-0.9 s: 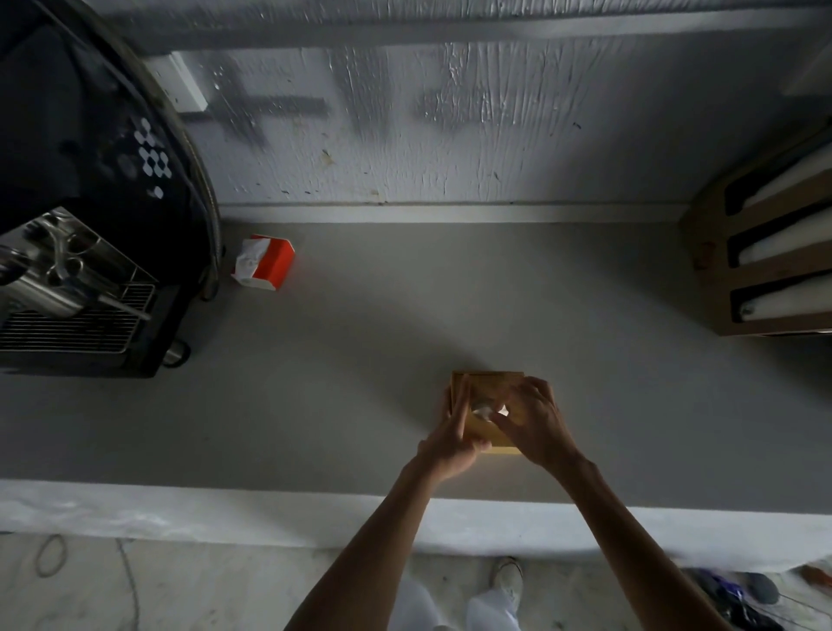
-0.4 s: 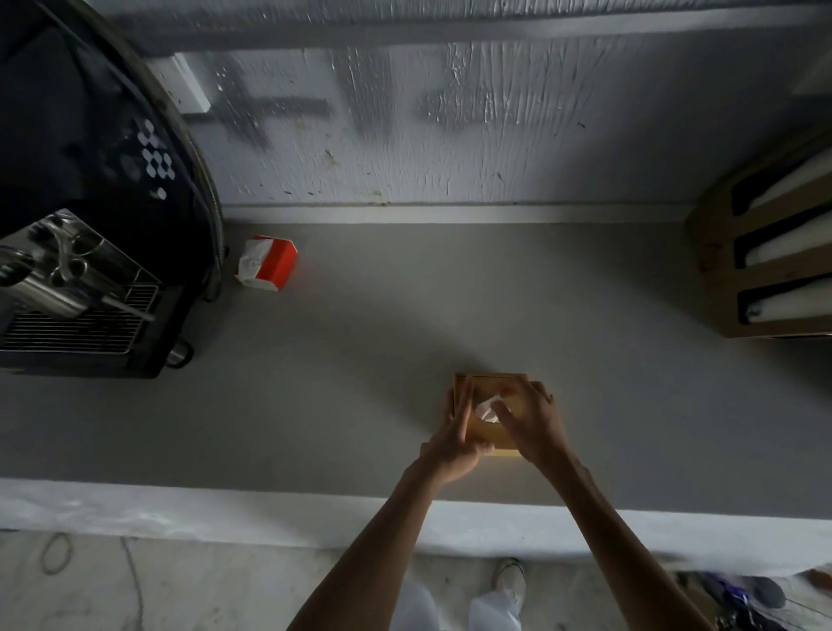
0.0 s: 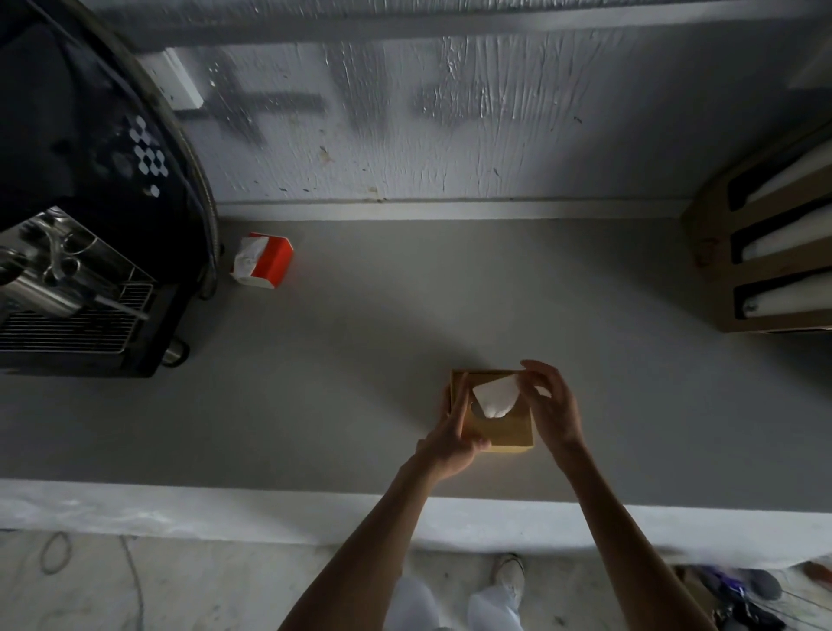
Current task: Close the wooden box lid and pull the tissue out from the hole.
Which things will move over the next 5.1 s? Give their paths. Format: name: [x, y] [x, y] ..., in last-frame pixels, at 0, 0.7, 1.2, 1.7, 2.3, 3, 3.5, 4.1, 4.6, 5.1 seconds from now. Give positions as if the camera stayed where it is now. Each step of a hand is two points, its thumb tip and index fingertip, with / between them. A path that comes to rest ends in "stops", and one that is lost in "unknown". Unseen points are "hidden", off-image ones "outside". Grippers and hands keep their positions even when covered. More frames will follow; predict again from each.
wooden tissue box: [493, 412] [490, 412] [490, 412] [492, 411] [494, 394] [492, 377] [487, 335] [483, 297] [480, 247] [478, 229]
white tissue: [497, 397] [484, 399] [489, 398] [484, 397] [487, 378] [485, 363] [480, 321] [477, 283] [474, 231] [474, 213]
left hand: [490, 440]/[465, 373] [492, 405]/[480, 389] [475, 398]/[469, 397] [455, 407]/[449, 399] [463, 406]/[473, 391] [470, 417]/[469, 403] [457, 374]/[464, 361] [453, 329]/[460, 316] [460, 267]/[458, 247] [458, 250]/[457, 230]
right hand: [518, 383]/[521, 368] [499, 402]/[503, 391] [506, 398]/[510, 385] [540, 415]/[530, 413] [526, 409]/[525, 391] [513, 412]/[513, 398] [509, 363]/[506, 351] [504, 317]/[503, 309] [501, 263]/[502, 255] [498, 243]/[499, 237]

